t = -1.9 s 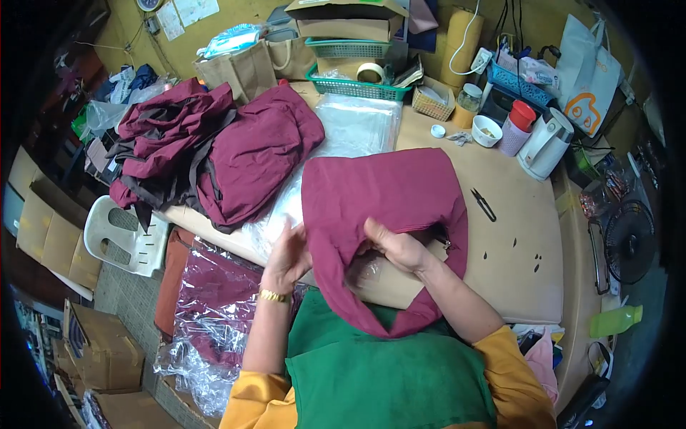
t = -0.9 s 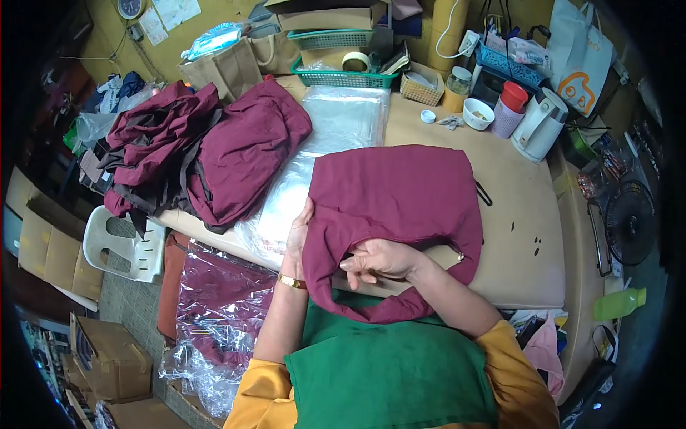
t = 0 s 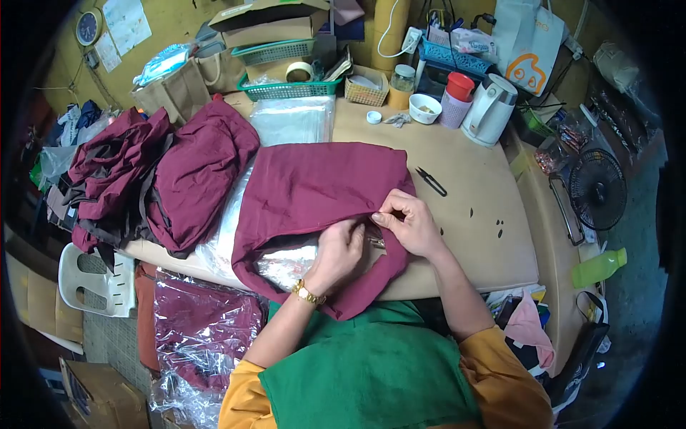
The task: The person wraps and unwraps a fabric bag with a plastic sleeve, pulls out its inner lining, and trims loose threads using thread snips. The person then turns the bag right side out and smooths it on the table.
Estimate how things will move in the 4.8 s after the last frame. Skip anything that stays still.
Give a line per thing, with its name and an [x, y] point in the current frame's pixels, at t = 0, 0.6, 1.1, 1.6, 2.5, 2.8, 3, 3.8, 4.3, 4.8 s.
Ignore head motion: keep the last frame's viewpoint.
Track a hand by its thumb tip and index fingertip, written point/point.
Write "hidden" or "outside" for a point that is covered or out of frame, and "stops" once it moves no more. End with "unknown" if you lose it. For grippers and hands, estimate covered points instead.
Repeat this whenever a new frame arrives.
maroon fabric shoulder bag: [325, 195] [318, 193] [306, 219] [314, 208] [333, 202] [332, 195] [333, 203] [329, 183] [345, 196] [338, 193]
left hand: [364, 235]/[373, 226] [360, 245]/[357, 241] [379, 285]/[363, 292] [367, 273]/[373, 262] [273, 273]/[273, 263] [314, 276]/[322, 252] [293, 278]/[289, 256] [296, 243]/[287, 236] [279, 223]/[287, 227] [248, 214]/[249, 208]
right hand: [374, 216]/[383, 218] [394, 173]/[406, 167] [348, 177]/[347, 172] [375, 170]/[378, 165] [393, 227]/[403, 220] [395, 213]/[398, 208] [399, 241]/[404, 231] [377, 221]/[370, 203] [287, 269]/[307, 289] [349, 251]/[349, 232]

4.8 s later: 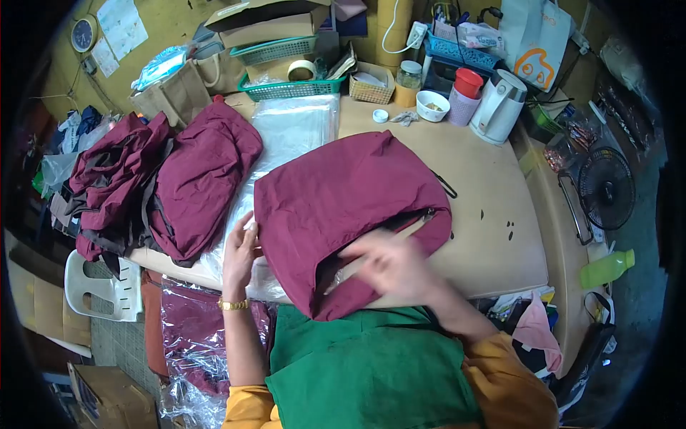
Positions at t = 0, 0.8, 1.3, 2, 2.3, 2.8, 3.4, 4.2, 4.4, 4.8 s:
maroon fabric shoulder bag: [345, 198] [346, 176] [335, 202] [352, 218] [348, 208] stops
left hand: [253, 223]/[254, 215] [248, 230]/[272, 215] [271, 271]/[241, 229] [282, 178]/[276, 176] [259, 175]/[254, 180] [352, 270]/[358, 257] [355, 279]/[349, 246] [367, 247]/[365, 240] [368, 223]/[369, 207] [304, 274]/[295, 262]
right hand: [359, 263]/[358, 243] [331, 252]/[316, 227] [411, 233]/[414, 215] [406, 172]/[408, 167] [428, 138]/[426, 134] [365, 277]/[364, 251] [367, 284]/[370, 251] [364, 287]/[363, 261] [361, 285]/[360, 259] [387, 252]/[388, 228]

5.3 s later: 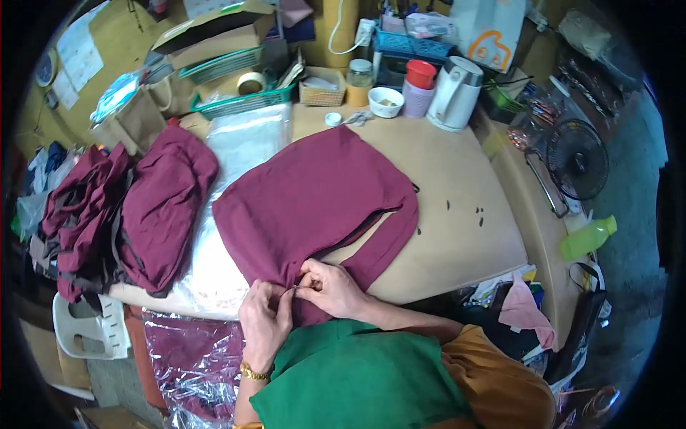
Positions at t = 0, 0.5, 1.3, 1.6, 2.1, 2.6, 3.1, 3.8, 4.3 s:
maroon fabric shoulder bag: [314, 206] [314, 208] [279, 205] [278, 205] [276, 199] [273, 202] [275, 202] [283, 203] [291, 206]
left hand: [288, 293]/[280, 296] [293, 300]/[281, 300] [355, 231]/[347, 233] [351, 227]/[338, 233] [358, 259]/[330, 252] [341, 212]/[331, 235] [341, 218]/[333, 234] [339, 247]/[324, 256] [308, 276]/[301, 273]
right hand: [298, 292]/[299, 279] [337, 254]/[329, 253] [378, 205]/[372, 217] [361, 226]/[355, 233] [361, 210]/[351, 227] [353, 219]/[358, 225] [355, 229]/[358, 242] [368, 226]/[358, 223] [373, 210]/[362, 203]

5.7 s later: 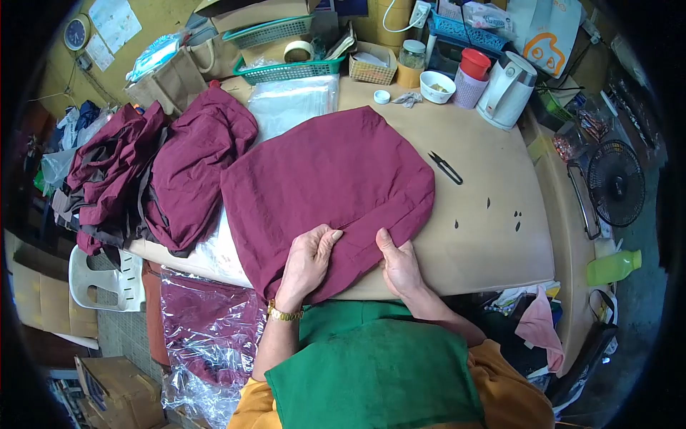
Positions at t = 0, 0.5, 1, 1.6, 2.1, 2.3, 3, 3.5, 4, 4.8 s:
maroon fabric shoulder bag: [327, 188] [322, 191] [326, 190] [337, 190] [327, 181] [320, 181] [306, 179] [323, 212] [338, 219] [344, 205]
left hand: [339, 229]/[330, 244] [378, 227]/[360, 223] [397, 209]/[378, 220] [344, 243]/[329, 248] [365, 298]/[365, 284] [269, 253]/[288, 239] [269, 261]/[291, 259] [219, 284]/[236, 289] [244, 178]/[244, 169] [307, 254]/[290, 207]
right hand: [383, 229]/[376, 211] [340, 266]/[345, 237] [411, 227]/[395, 222] [367, 247]/[352, 255] [344, 222]/[354, 218] [357, 218]/[366, 220] [273, 224]/[283, 223] [418, 225]/[416, 216] [417, 151]/[419, 151] [393, 244]/[390, 196]

